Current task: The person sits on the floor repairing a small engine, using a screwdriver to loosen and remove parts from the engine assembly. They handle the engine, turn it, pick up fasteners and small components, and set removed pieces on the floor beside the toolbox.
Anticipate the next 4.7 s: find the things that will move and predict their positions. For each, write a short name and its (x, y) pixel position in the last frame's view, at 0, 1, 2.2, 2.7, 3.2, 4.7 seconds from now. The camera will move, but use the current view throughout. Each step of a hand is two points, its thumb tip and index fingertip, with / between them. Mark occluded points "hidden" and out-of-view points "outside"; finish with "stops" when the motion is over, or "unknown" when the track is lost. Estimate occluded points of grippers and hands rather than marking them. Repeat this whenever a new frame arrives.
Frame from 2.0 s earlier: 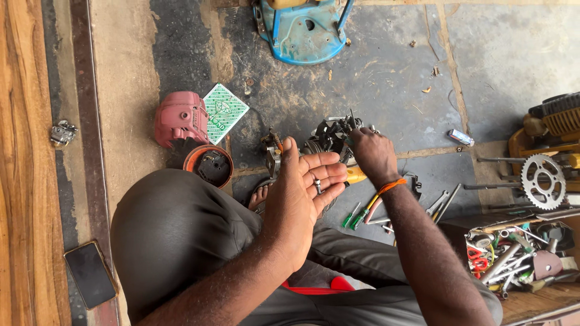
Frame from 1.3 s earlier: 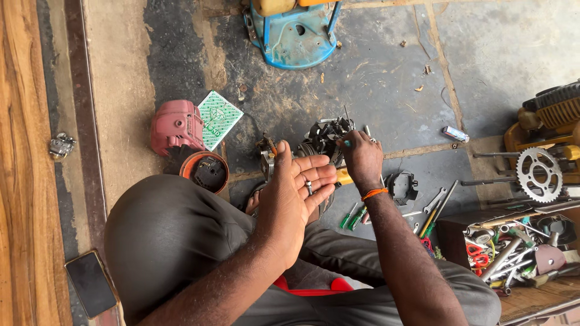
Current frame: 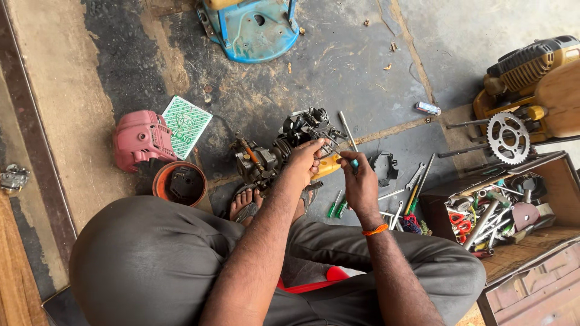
right hand: (342, 161)/(344, 155) (343, 184)/(353, 147) (354, 155)/(355, 145) (346, 178)/(360, 146) (345, 178)/(370, 144) (356, 158)/(362, 155)

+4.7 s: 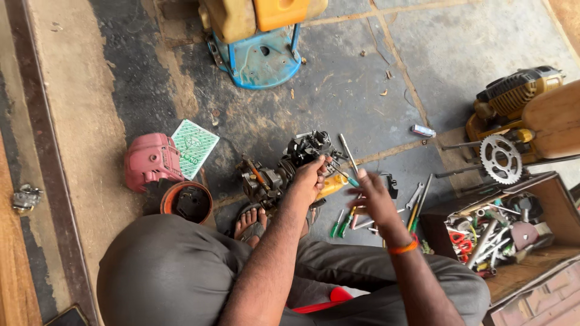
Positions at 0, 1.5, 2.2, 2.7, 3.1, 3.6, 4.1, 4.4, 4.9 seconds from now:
left hand: (323, 155)/(331, 160) (324, 153)/(332, 159) (323, 153)/(330, 159) (324, 153)/(331, 159) (323, 153)/(330, 160) (323, 153)/(331, 159) (322, 154)/(330, 161) (331, 156)/(334, 168) (331, 159)/(327, 172)
right hand: (358, 178)/(363, 175) (343, 192)/(372, 165) (357, 170)/(349, 172) (359, 177)/(346, 190) (361, 174)/(346, 193) (350, 187)/(360, 181) (351, 184)/(345, 191) (360, 187)/(363, 168) (350, 189)/(349, 179)

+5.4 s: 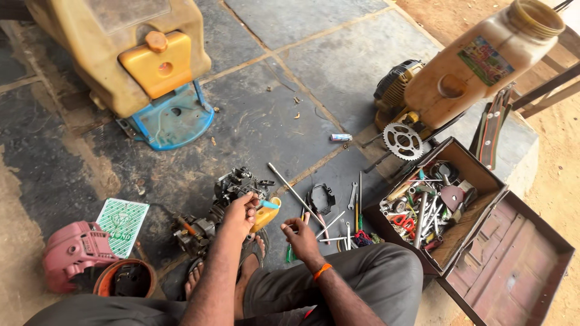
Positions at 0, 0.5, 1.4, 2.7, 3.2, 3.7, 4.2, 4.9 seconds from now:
left hand: (251, 192)/(254, 197) (251, 193)/(252, 202) (256, 191)/(261, 195) (236, 194)/(239, 183) (238, 197)/(239, 184) (240, 197)/(238, 185) (238, 198)/(238, 184) (237, 201)/(238, 185)
right hand: (283, 226)/(286, 226) (285, 210)/(272, 226) (280, 208)/(284, 197) (292, 196)/(262, 223) (270, 214)/(280, 186) (284, 209)/(283, 189) (282, 211)/(285, 194) (292, 202)/(290, 203)

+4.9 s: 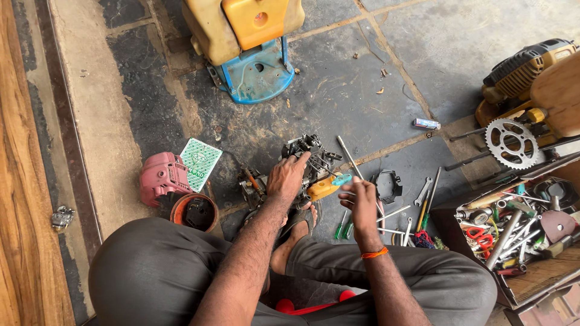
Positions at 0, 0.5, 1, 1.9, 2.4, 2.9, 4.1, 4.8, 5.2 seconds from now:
teal-handled screwdriver: (339, 178) (338, 179) (338, 179) (338, 180) (337, 182) (336, 181) (330, 182) (366, 195) (357, 195)
right hand: (355, 181)/(352, 182) (357, 179)/(356, 177) (360, 183)/(355, 181) (341, 186)/(344, 174) (342, 185)/(344, 169) (337, 188)/(340, 171) (334, 191)/(328, 177) (361, 197)/(362, 192) (354, 196)/(354, 192)

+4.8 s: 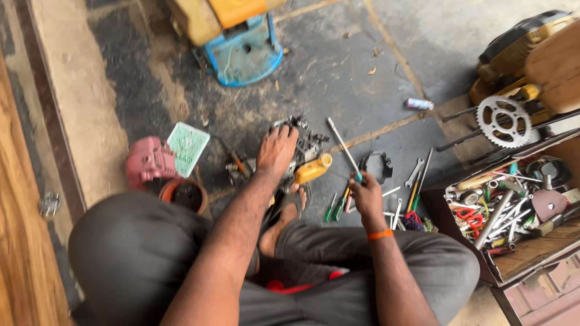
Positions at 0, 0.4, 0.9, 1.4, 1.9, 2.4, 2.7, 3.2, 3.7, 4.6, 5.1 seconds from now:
teal-handled screwdriver: (355, 177) (346, 177) (344, 179) (344, 178) (345, 178) (345, 178) (346, 176) (349, 158) (347, 155) (338, 154) (341, 156)
small metal bolt: hidden hidden hidden hidden hidden (279, 139) (277, 141) (236, 141) (230, 143) (240, 144) hidden
small metal bolt: hidden hidden hidden hidden hidden (296, 127) (288, 131) (238, 135) (232, 136) hidden hidden
left hand: (289, 141)/(292, 136) (286, 141)/(289, 138) (284, 143)/(290, 137) (288, 143)/(290, 140) (306, 118)/(308, 117) (285, 115)/(305, 114) (272, 128)/(296, 123) (234, 109)/(254, 123) (230, 109)/(249, 121) (240, 112)/(258, 121) (254, 120)/(270, 131)
right hand: (350, 180)/(352, 174) (343, 179)/(343, 175) (341, 180)/(342, 177) (340, 180)/(340, 178) (342, 181)/(341, 179) (342, 178)/(341, 175) (343, 178)/(342, 176) (346, 156)/(346, 154) (343, 154)/(344, 152) (327, 153)/(326, 139) (338, 158)/(327, 135)

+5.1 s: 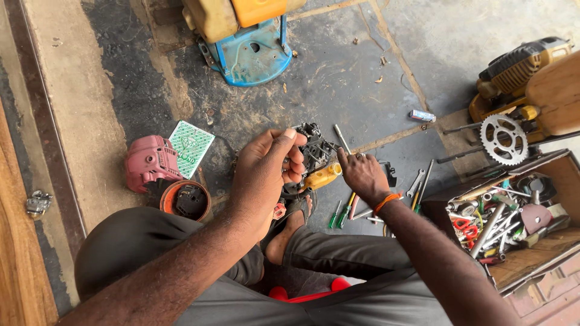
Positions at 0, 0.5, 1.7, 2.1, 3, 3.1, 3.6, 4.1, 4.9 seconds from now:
teal-handled screwdriver: (350, 165) (353, 167) (353, 163) (353, 163) (359, 195) (359, 197) (350, 193) (356, 191) (356, 192)
small engine with yellow tank: (306, 163) (306, 163) (295, 164) (290, 164) (303, 167) (306, 167) (306, 171) stops
left hand: (290, 135)/(304, 146) (291, 143)/(301, 155) (284, 163)/(247, 167) (289, 174)/(252, 181) (285, 169)/(264, 170) (285, 170)/(264, 171) (284, 174)/(265, 185) (297, 141)/(277, 145) (323, 130)/(312, 143)
right hand: (348, 167)/(337, 143) (347, 169)/(358, 168) (333, 193)/(339, 197) (335, 185)/(335, 195) (333, 189)/(344, 183) (333, 190)/(345, 183) (332, 191)/(346, 186) (368, 182)/(363, 187) (352, 201)/(363, 190)

